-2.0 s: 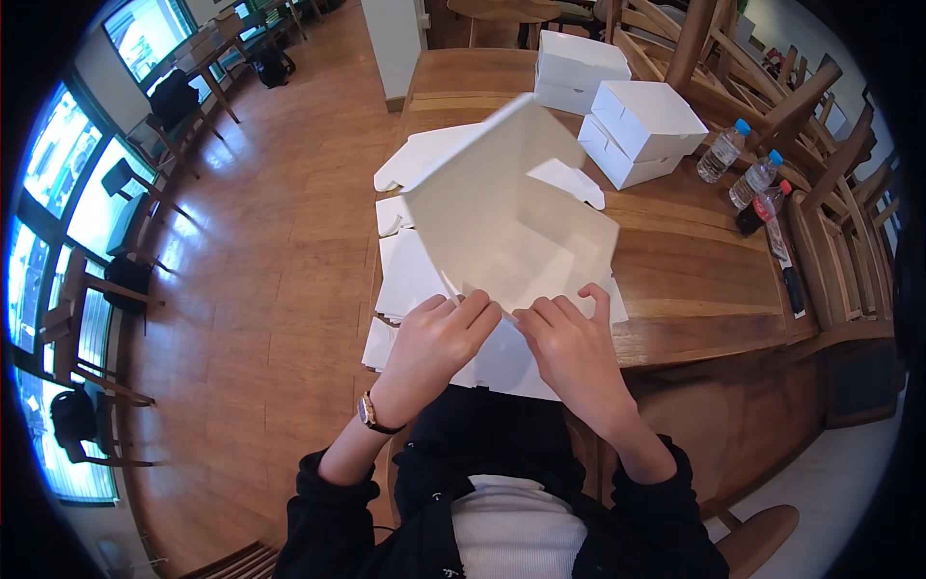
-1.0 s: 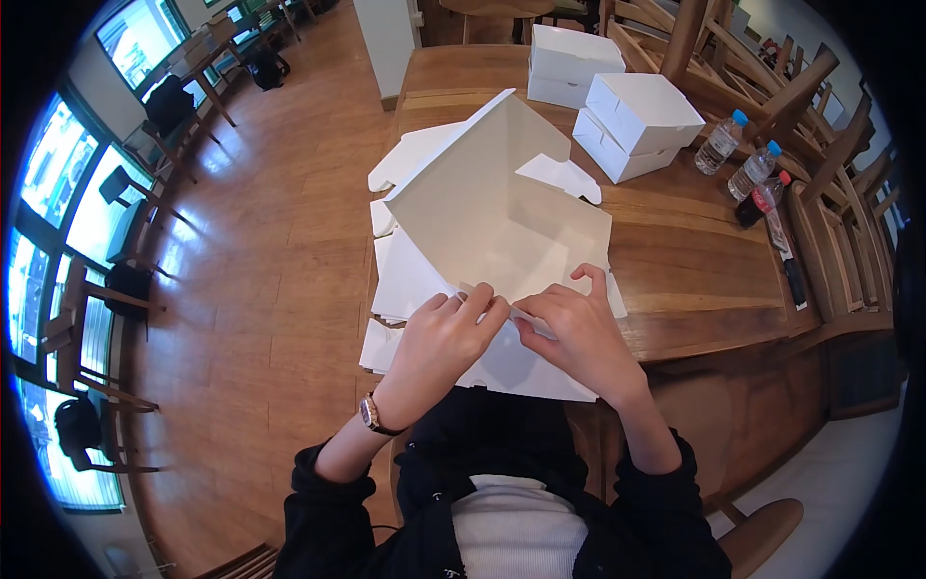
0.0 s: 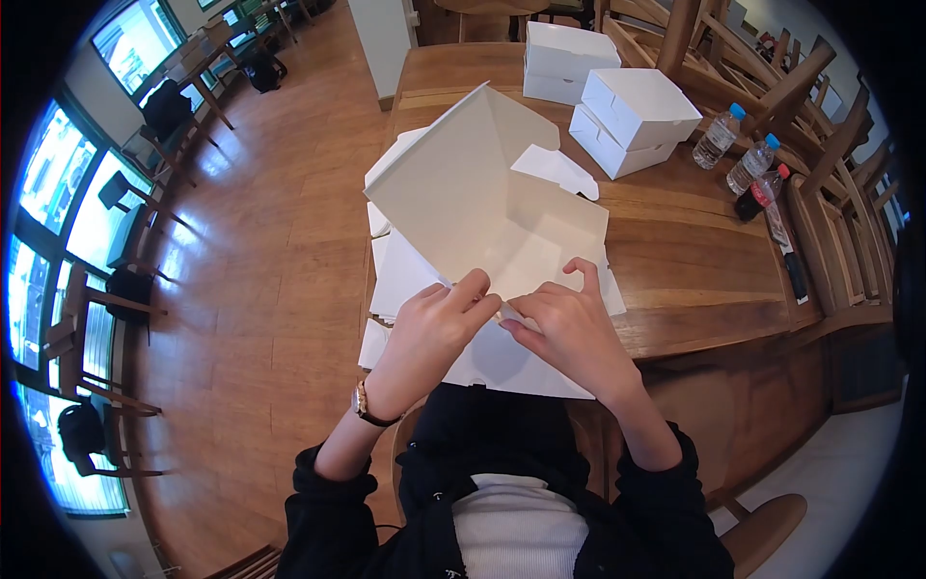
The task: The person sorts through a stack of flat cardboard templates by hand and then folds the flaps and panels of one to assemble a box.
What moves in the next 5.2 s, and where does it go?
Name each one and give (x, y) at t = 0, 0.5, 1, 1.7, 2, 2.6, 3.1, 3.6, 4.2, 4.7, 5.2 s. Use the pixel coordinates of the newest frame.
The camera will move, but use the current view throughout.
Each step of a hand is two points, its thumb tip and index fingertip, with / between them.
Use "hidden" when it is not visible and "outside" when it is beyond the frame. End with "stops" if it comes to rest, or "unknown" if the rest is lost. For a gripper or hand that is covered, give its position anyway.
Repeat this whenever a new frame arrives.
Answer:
white cardboard box with hinged lid: (492, 219) (496, 218) (496, 224) (479, 224) (477, 224) (489, 227) (508, 230) (509, 233) (480, 230) (494, 235) (504, 235)
left hand: (466, 318)/(487, 303) (475, 326)/(488, 308) (480, 331)/(497, 308) (465, 342)/(476, 323) (470, 341)/(476, 319) (481, 340)/(485, 322) (491, 369)/(498, 360) (491, 360)/(502, 343) (482, 337)/(496, 320) (475, 340)/(484, 322) (483, 333)/(486, 313)
right hand: (507, 323)/(518, 316) (506, 322)/(514, 317) (513, 324)/(515, 316) (509, 328)/(516, 319) (504, 328)/(504, 311) (510, 330)/(503, 314) (500, 320)/(503, 309) (512, 327)/(503, 306) (511, 326)/(510, 313) (515, 326)/(516, 314) (541, 335)/(541, 322)

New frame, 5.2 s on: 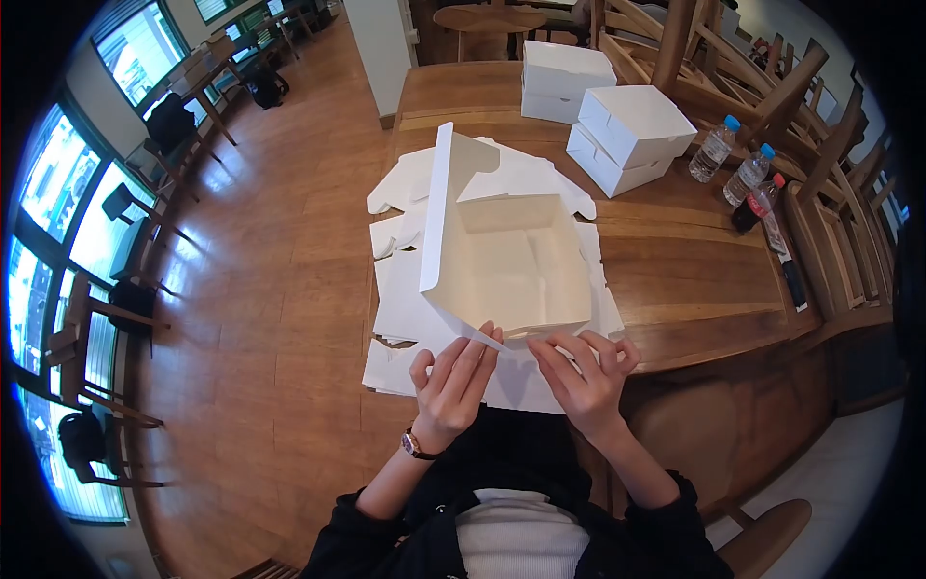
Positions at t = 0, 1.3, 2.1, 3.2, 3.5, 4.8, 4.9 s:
white cardboard box with hinged lid: (503, 258) (510, 250) (518, 250) (522, 251) (525, 252) (525, 279) (525, 281)
left hand: (484, 353)/(487, 334) (496, 342)/(503, 321) (502, 337)/(511, 326) (496, 351)/(516, 324) (502, 350)/(516, 327) (464, 353)/(470, 319) (464, 351)/(471, 318)
right hand: (541, 354)/(540, 342) (543, 336)/(547, 331) (540, 337)/(541, 330) (547, 338)/(546, 324) (553, 330)/(548, 310) (584, 233)/(562, 242) (582, 237)/(562, 243)

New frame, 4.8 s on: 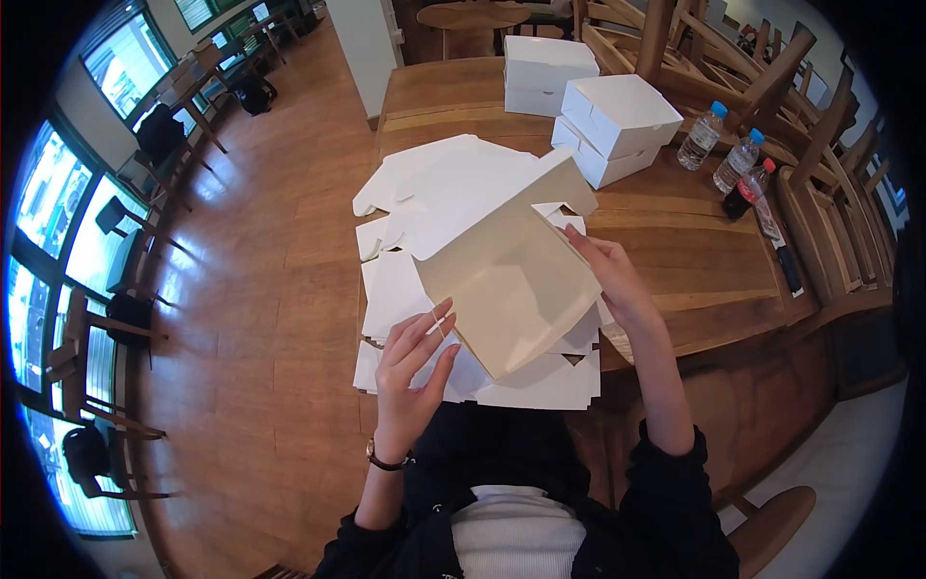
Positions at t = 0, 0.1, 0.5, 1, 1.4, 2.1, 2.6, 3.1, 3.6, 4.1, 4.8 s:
white cardboard box with hinged lid: (509, 275) (509, 277) (508, 274) (512, 282) (517, 289) (527, 306) (531, 303) (523, 302) stops
left hand: (450, 351)/(454, 318) (450, 349)/(455, 317) (457, 349)/(443, 308) (453, 340)/(409, 294) (462, 338)/(427, 290) (472, 386)/(457, 331) (514, 395)/(478, 323) (496, 385)/(493, 337) (488, 383)/(495, 339) (498, 382)/(494, 340) (503, 381)/(489, 337)
right hand: (568, 226)/(547, 236) (566, 231)/(547, 237) (566, 231)/(548, 233) (586, 219)/(586, 182) (574, 238)/(573, 221) (603, 289)/(588, 241) (611, 306)/(598, 251) (603, 310)/(588, 275) (606, 310)/(585, 287) (590, 336)/(583, 294) (583, 337)/(585, 290)

